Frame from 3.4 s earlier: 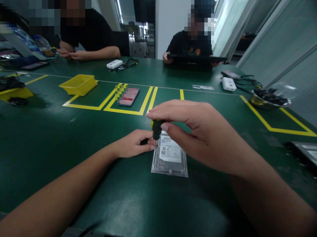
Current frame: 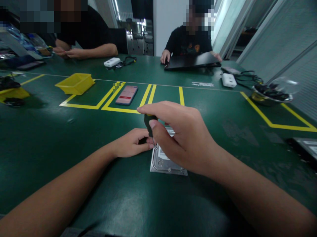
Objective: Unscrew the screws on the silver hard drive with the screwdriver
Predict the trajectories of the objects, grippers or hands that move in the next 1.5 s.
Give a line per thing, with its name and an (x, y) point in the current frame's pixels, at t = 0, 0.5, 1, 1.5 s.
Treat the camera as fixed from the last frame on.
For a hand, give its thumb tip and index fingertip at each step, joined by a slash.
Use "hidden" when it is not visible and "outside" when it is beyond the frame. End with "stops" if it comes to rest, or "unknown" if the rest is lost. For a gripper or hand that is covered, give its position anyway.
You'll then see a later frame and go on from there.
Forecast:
right hand: (157, 122)/(139, 112) (157, 122)/(138, 112) (152, 126)/(136, 115) (147, 129)/(134, 116)

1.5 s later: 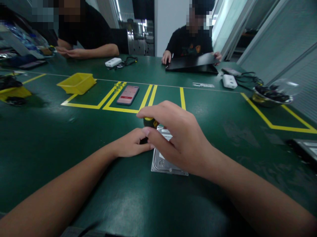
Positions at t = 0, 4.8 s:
black and yellow screwdriver: (151, 124) (144, 130)

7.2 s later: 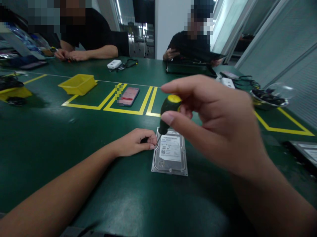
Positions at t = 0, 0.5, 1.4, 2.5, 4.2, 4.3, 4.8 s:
black and yellow screwdriver: (167, 117) (192, 125) (207, 130) (227, 137) stops
left hand: (155, 147)/(155, 145) (155, 147)/(154, 146) (154, 146)/(154, 147) (155, 146)/(155, 147) (156, 139)/(156, 141) stops

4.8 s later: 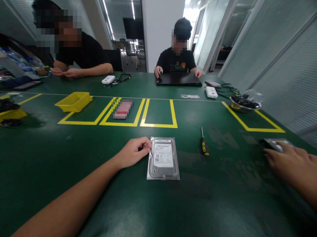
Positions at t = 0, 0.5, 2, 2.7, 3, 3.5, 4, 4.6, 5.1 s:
small metal screw: hidden hidden hidden hidden hidden hidden (173, 157) (173, 157) (181, 152)
left hand: (150, 149)/(151, 150) (150, 149)/(151, 150) (150, 149)/(151, 150) (150, 149)/(151, 150) (150, 149)/(151, 150) (150, 149)/(151, 151) (151, 149)/(150, 150) (161, 160)/(165, 157) (184, 154)/(185, 151)
right hand: (266, 152)/(264, 151) (262, 149)/(261, 152) (263, 155)/(259, 156) (265, 156)/(257, 154) (263, 155)/(257, 153) (238, 146)/(231, 142) (178, 157)/(175, 160) (174, 157)/(176, 158) (182, 152)/(185, 151)

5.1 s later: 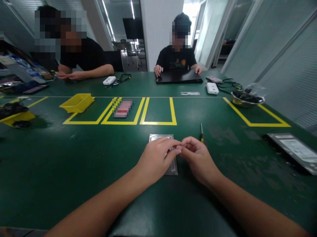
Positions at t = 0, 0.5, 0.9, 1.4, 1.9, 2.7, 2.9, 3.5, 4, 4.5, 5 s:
left hand: (180, 149)/(182, 146) (177, 147)/(181, 146) (167, 146)/(171, 144) (154, 134)/(155, 136) (150, 132)/(151, 134) (147, 130)/(147, 129) (146, 131)/(145, 130) (150, 131)/(148, 131) (151, 134)/(150, 133) (155, 137)/(156, 136) (164, 146)/(163, 147)
right hand: (177, 147)/(181, 147) (179, 145)/(182, 144) (177, 148)/(175, 143) (178, 149)/(176, 150) (172, 175)/(171, 153) (172, 179)/(169, 151) (172, 179)/(169, 151) (170, 178)/(167, 151) (169, 179)/(168, 152) (165, 176)/(164, 151) (170, 174)/(165, 153)

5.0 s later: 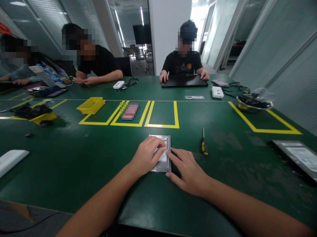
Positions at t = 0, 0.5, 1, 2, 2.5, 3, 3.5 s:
left hand: (164, 148)/(164, 148) (168, 152)/(168, 154) (167, 154)/(169, 155) (165, 153)/(166, 154) stops

